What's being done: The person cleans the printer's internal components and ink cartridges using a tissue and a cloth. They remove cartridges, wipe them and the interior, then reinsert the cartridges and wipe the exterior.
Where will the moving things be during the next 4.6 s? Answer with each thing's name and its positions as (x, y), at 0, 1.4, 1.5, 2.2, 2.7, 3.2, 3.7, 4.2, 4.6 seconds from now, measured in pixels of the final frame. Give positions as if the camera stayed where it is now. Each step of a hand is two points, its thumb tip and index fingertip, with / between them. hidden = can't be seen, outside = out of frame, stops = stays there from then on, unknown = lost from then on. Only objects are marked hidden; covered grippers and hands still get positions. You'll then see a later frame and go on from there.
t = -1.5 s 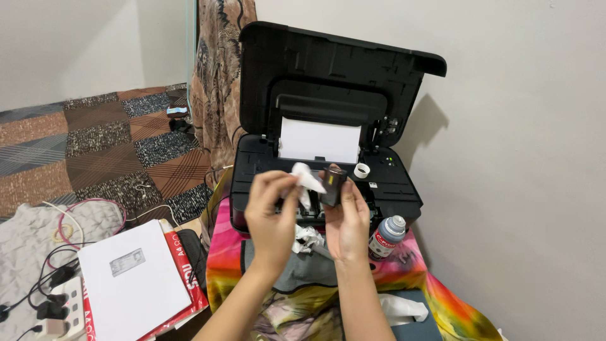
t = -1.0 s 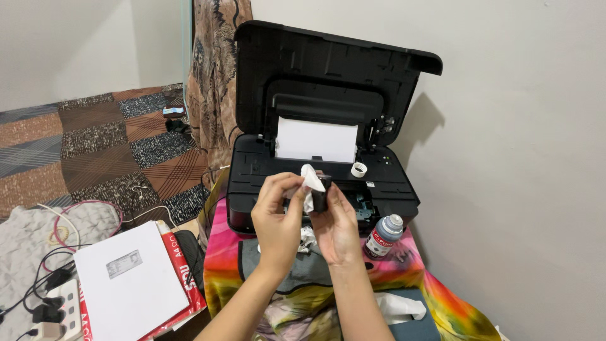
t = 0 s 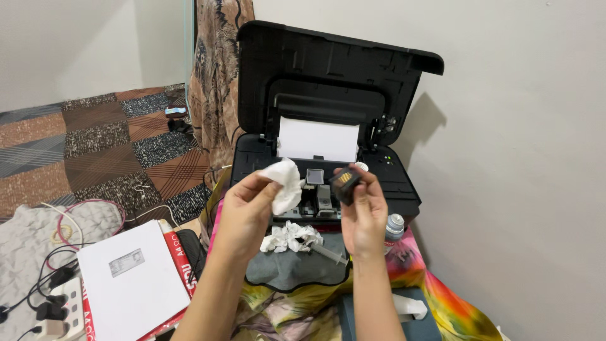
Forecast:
black ink cartridge: (345, 185) (306, 192) (306, 193) (308, 194) (309, 192) hidden hidden hidden hidden
white tissue: (283, 184) (194, 190) (195, 190) (217, 198) (218, 201) (217, 201) (216, 202) (217, 223) (238, 230)
crumpled white tissue: (278, 239) (278, 239) (278, 239) (278, 239) (278, 239) (278, 239) (278, 239) (278, 239) (258, 197)
grey cartridge latch cover: (315, 176) (315, 176) (315, 176) (315, 176) (315, 176) (310, 192) stops
left hand: (276, 182)/(283, 171) (187, 195)/(186, 185) (189, 196)/(188, 184) (212, 201)/(210, 193) (213, 205)/(210, 197) (212, 206)/(210, 199) (209, 204)/(209, 198) (217, 224)/(207, 219) (235, 235)/(225, 229)
right hand: (360, 187)/(351, 170) (298, 194)/(309, 194) (297, 197)/(309, 196) (307, 207)/(311, 196) (320, 192)/(326, 175) (319, 219)/(314, 202) (321, 224)/(315, 201) (274, 238)/(284, 224) (281, 234)/(284, 230)

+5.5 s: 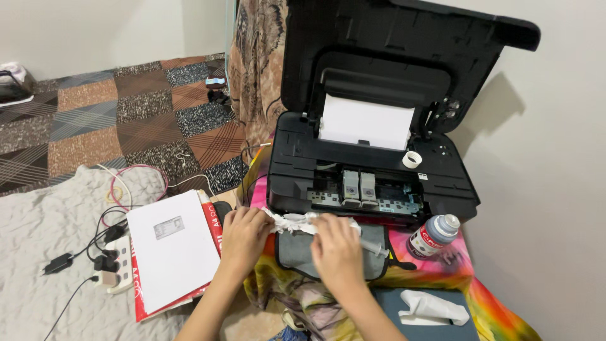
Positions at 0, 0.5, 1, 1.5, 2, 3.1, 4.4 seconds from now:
white tissue: (270, 220) (268, 221) (271, 234) (269, 230) (278, 230) hidden (277, 234)
crumpled white tissue: (292, 224) (292, 222) (280, 219) (281, 224) (286, 226) (288, 224) (294, 237)
ink-spotted crumpled tissue: (353, 226) (353, 226) (353, 226) (353, 226) (353, 226) (353, 226) (378, 166)
clear plastic syringe: (372, 247) (372, 247) (372, 247) (372, 247) (362, 247) (370, 236) (420, 195)
left hand: (271, 225)/(269, 221) (270, 225)/(261, 224) (261, 237)/(268, 221) (262, 241)/(268, 221) (272, 238)/(274, 218) (274, 225)/(278, 214) (359, 182)/(357, 161)
right hand: (315, 238)/(314, 224) (321, 228)/(317, 220) (282, 244)/(279, 232) (302, 249)/(292, 235) (357, 255)/(361, 241) (362, 241)/(367, 231) (429, 202)/(429, 185)

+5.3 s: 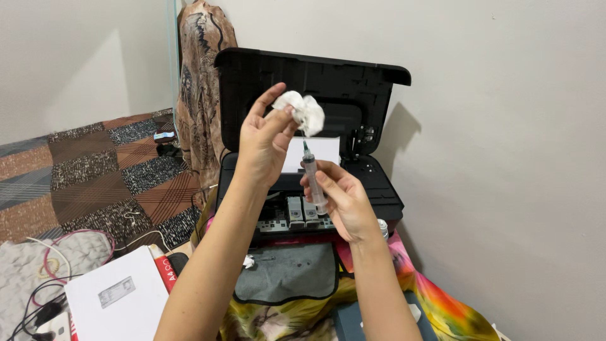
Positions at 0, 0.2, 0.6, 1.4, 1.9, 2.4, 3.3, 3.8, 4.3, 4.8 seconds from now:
ink-spotted crumpled tissue: (301, 111) (291, 105) (246, 126) (207, 250) (274, 224) (296, 215) (293, 214) (242, 243) (267, 260) (267, 260)
clear plastic syringe: (313, 182) (316, 184) (302, 201) (281, 256) (314, 229) (324, 223) (329, 223) (327, 229) (323, 234) (307, 243)
clear needle cap: hidden hidden hidden hidden (308, 209) (320, 203) (325, 200) (319, 211) (293, 222) (257, 198)
left hand: (286, 109)/(281, 85) (276, 109)/(269, 88) (240, 141)/(219, 117) (200, 263)/(192, 259) (269, 232)/(258, 218) (295, 218)/(286, 201) (290, 220)/(284, 205) (242, 250)/(237, 236) (277, 243)/(276, 230) (255, 199)/(264, 194)
right hand: (320, 173)/(308, 167) (321, 176)/(311, 169) (305, 205)/(302, 195) (271, 261)/(275, 253) (307, 217)/(301, 213) (315, 213)/(309, 208) (317, 208)/(314, 205) (313, 218)/(314, 217) (306, 227)/(301, 221) (300, 246)/(299, 242)

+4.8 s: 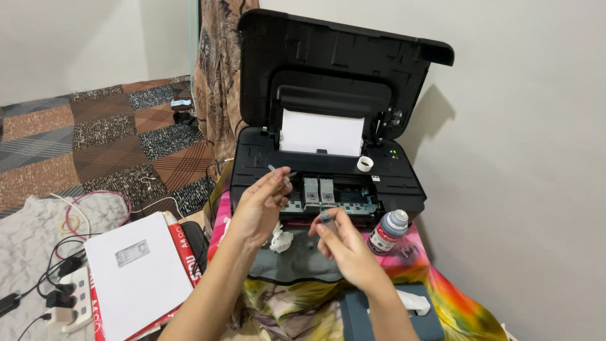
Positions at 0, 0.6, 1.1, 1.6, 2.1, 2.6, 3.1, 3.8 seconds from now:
clear plastic syringe: (328, 224) (325, 223) (326, 200) (346, 197) (360, 218) (340, 230) (318, 231) (318, 231)
clear needle cap: (278, 174) (293, 165) (313, 157) (347, 156) (346, 184) (344, 209) (343, 232) (343, 232)
ink bottle with red label: (387, 232) (387, 232) (387, 232) (387, 232) (387, 232) (387, 232) (396, 225) (309, 180)
white bottle cap: (365, 164) (365, 164) (365, 164) (365, 164) (365, 164) (367, 160) (421, 180) (350, 151)
left hand: (277, 175)/(286, 171) (296, 171)/(304, 161) (317, 169)/(325, 167) (340, 180)/(346, 172) (343, 229)/(349, 215) (329, 241)/(332, 223) (406, 241)/(382, 215) (328, 187)/(305, 163)
right hand: (320, 226)/(318, 222) (316, 222)/(310, 220) (323, 197)/(311, 197) (340, 198)/(337, 182) (406, 182)/(411, 172) (363, 166)/(370, 155) (417, 187)/(420, 170) (351, 166)/(351, 139)

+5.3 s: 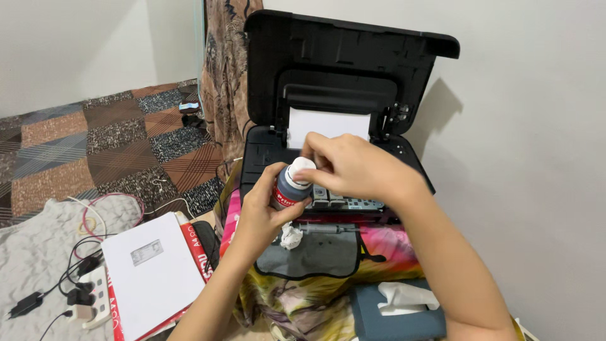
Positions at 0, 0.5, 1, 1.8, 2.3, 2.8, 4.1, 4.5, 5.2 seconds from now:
clear plastic syringe: (322, 228) (322, 228) (322, 228) (346, 231) (502, 258) (548, 322) (456, 308) hidden hidden
clear needle cap: (348, 229) (348, 229) (348, 229) (432, 235) (482, 238) (524, 300) hidden hidden hidden
ink bottle with red label: (291, 188) (299, 194) (316, 191) (341, 189) (473, 232) (472, 275) (461, 280) (448, 272) (448, 272)
white bottle cap: (302, 170) (321, 170) (338, 167) (370, 163) (524, 210) (498, 262) (480, 260) (473, 253) (432, 216)
left hand: (308, 201)/(288, 166) (312, 207)/(300, 171) (330, 204)/(311, 174) (348, 195)/(327, 168) (478, 253)/(463, 215) (475, 289)/(468, 264) (457, 295)/(449, 252) (441, 220)/(454, 196) (301, 141)/(287, 125)
right hand: (300, 175)/(305, 161) (309, 184)/(323, 165) (309, 166)/(322, 155) (352, 242)/(356, 230) (515, 276)/(515, 265) (553, 332)/(557, 332) (467, 292)/(472, 295) (469, 205)/(474, 198) (309, 139)/(311, 127)

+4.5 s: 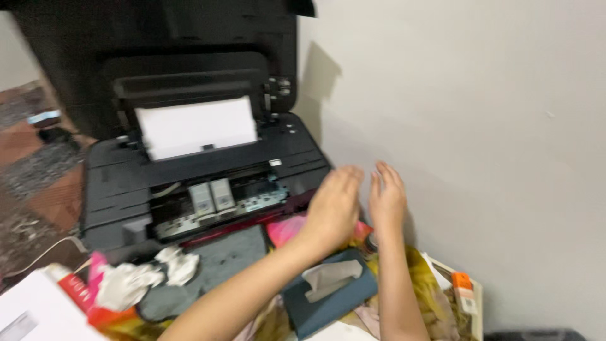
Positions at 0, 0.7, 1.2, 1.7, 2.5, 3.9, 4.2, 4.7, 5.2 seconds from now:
white bottle cap: (380, 237) outside stops
grey cloth with black trim: (214, 266) (214, 266) (214, 266) (214, 266) (217, 263) (143, 187) (163, 168) (150, 146) (161, 162)
left hand: (350, 202)/(356, 174) (175, 152)/(151, 135) (140, 164)/(111, 146) (135, 164)/(107, 142) (167, 275)/(175, 253) (92, 187)/(55, 186) (89, 184)/(70, 174) (89, 198)/(63, 169) (101, 191)/(75, 163)
right hand: (376, 174)/(379, 165) (183, 148)/(183, 131) (239, 21)/outside (245, 67)/(214, 19) (238, 239)/(235, 232) (145, 141)/(152, 125) (119, 195)/(134, 160) (107, 171)/(106, 143) (132, 200)/(129, 176)

